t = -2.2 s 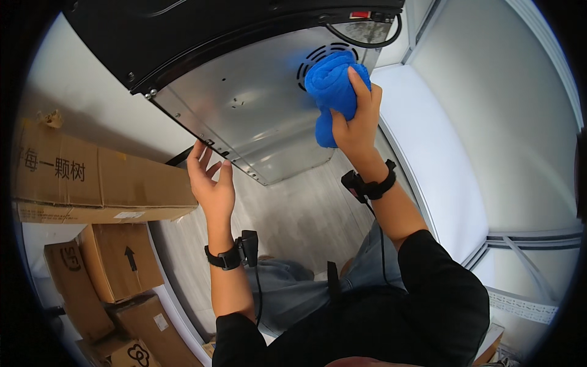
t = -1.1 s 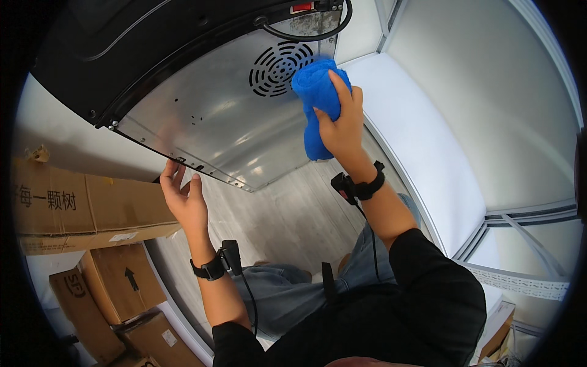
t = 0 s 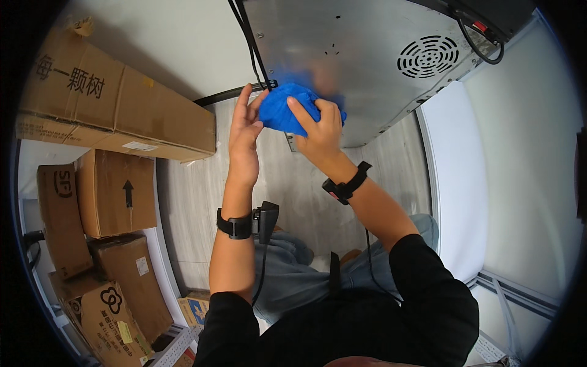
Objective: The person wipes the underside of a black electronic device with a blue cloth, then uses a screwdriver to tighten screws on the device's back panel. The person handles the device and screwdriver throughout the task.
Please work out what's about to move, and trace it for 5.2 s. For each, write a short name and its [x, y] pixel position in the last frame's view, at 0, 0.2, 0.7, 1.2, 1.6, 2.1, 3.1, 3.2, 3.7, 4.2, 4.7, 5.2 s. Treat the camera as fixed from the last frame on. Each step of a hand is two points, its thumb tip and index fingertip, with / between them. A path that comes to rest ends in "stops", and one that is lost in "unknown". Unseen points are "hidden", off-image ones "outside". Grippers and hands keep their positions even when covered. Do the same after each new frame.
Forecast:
rolled blue cloth: [288, 109] [298, 114] [317, 109] [403, 105] [396, 112] [403, 117] [362, 113] [363, 120] [393, 121] [392, 122] [390, 124] [314, 122]
left hand: [259, 123]/[251, 86] [258, 123]/[262, 94] [272, 114]/[267, 95] [287, 123]/[282, 104] [284, 121]/[279, 102] [279, 122]/[274, 104] [265, 121]/[260, 99] [263, 124]/[259, 101] [280, 127]/[267, 102] [279, 132]/[268, 105] [270, 125]/[266, 102] [281, 112]/[270, 102]
right hand: [302, 120]/[289, 101] [309, 125]/[297, 105] [328, 122]/[324, 102] [392, 114]/[420, 97] [391, 122]/[412, 103] [399, 122]/[423, 100] [365, 126]/[382, 106] [366, 130]/[382, 111] [385, 121]/[414, 113] [384, 122]/[413, 116] [383, 125]/[408, 116] [324, 132]/[317, 120]

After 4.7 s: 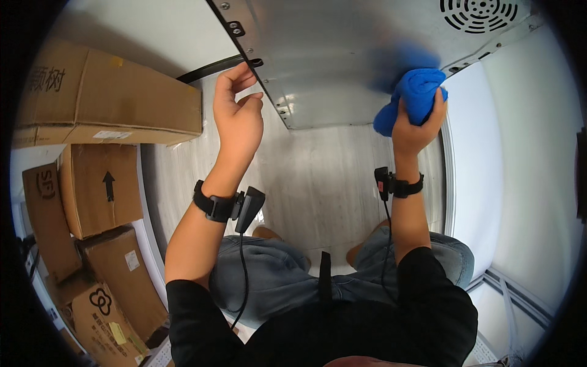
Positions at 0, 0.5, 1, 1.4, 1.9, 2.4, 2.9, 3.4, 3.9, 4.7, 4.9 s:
rolled blue cloth: [413, 97] [314, 90] [296, 103] [296, 111] [344, 86] [380, 95] [374, 107] [340, 109] [388, 107] [317, 119] [302, 119]
left hand: [255, 95]/[248, 66] [268, 78]/[253, 65] [264, 77]/[256, 72] [269, 78]/[258, 81] [273, 87]/[265, 88] [283, 112]/[283, 96] [282, 108]/[284, 96] [281, 111]/[283, 98] [277, 108]/[279, 99] [280, 110]/[280, 102] [276, 117]/[277, 109]
right hand: [403, 98]/[436, 88] [328, 104]/[318, 86] [307, 110]/[288, 100] [307, 116]/[286, 110] [343, 100]/[348, 83] [368, 103]/[398, 94] [360, 110]/[394, 106] [332, 118]/[354, 108] [379, 110]/[406, 107] [309, 127]/[332, 114] [294, 124]/[319, 113]

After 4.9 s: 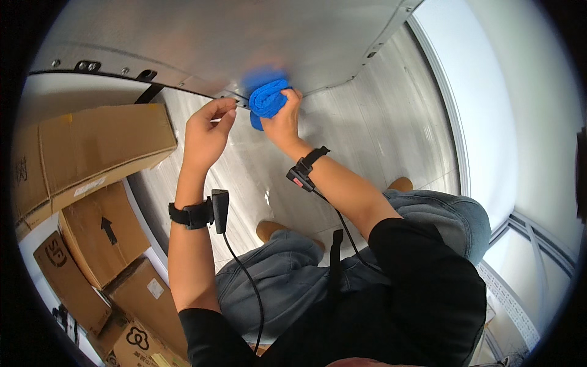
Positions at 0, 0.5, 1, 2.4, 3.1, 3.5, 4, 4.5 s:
rolled blue cloth: [268, 101] [329, 90] [331, 87] [319, 93] [274, 108] [307, 94] [297, 89] [325, 86]
left hand: [232, 111]/[232, 102] [230, 119]/[228, 105] [234, 121]/[233, 106] stops
right hand: [262, 109]/[285, 88] [331, 87]/[357, 74] [337, 86]/[369, 69] [322, 90]/[353, 74] [281, 100]/[315, 88] [315, 85]/[347, 75] [303, 83]/[339, 67] [329, 82]/[362, 66]

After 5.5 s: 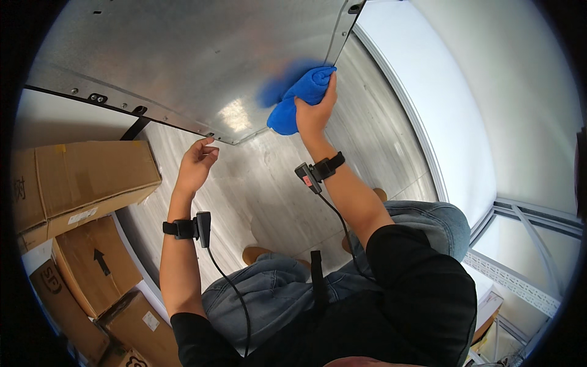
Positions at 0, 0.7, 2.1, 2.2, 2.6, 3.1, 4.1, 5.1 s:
rolled blue cloth: [298, 97] [305, 85] [251, 77] [292, 74] [194, 137] [184, 144] [227, 141] [253, 141]
left hand: [216, 151]/[213, 140] [216, 150]/[213, 139] [218, 144]/[216, 133] [219, 144]/[218, 131] [223, 144]/[222, 135] [209, 134]/[209, 128] [213, 140]/[216, 132] [219, 146]/[220, 138]
right hand: [301, 97]/[337, 73] [307, 86]/[344, 57] [278, 91]/[280, 45] [304, 78]/[325, 35] [232, 128]/[200, 100] [223, 131]/[185, 118] [255, 134]/[222, 128] [261, 141]/[239, 140]

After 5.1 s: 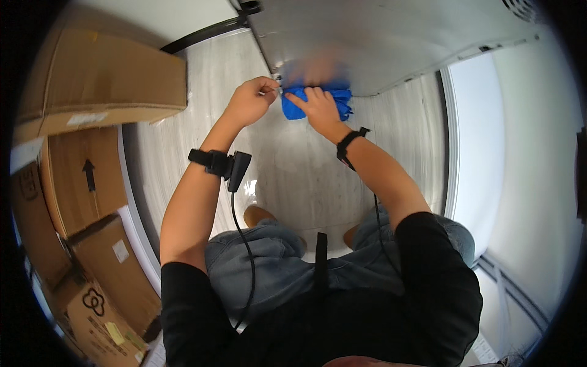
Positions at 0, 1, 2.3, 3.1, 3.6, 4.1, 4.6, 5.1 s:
rolled blue cloth: [307, 103] [385, 99] hidden hidden hidden hidden hidden hidden
left hand: [273, 93]/[275, 85] [330, 122]/[328, 81] unknown
right hand: [309, 105]/[289, 96] [389, 103]/[424, 73] unknown

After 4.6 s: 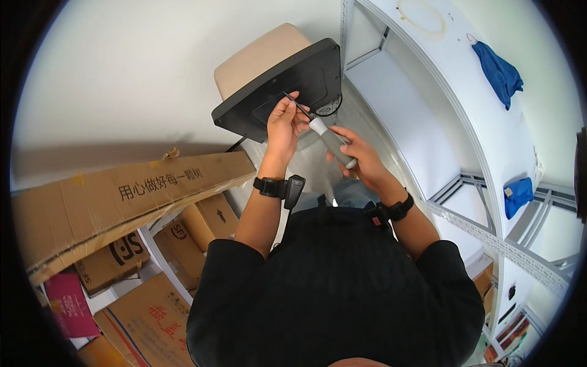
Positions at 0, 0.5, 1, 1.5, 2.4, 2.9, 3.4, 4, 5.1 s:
gray-handled screwdriver: [320, 128] [309, 125] [306, 123] [308, 120] [303, 119] stops
left hand: [290, 102]/[299, 94] [292, 97]/[298, 87] [288, 95]/[294, 83] [288, 93]/[295, 82] [283, 92]/[289, 82] [286, 92]/[290, 83] [285, 91]/[289, 84] [290, 95]/[297, 93] [290, 91]/[296, 89]
right hand: [344, 146]/[331, 131] [332, 143]/[322, 131] [329, 141]/[318, 130] [330, 136]/[321, 124] [315, 141]/[314, 124] [329, 137]/[318, 126] [323, 133]/[312, 125] [322, 136]/[322, 122] [310, 150]/[317, 129]

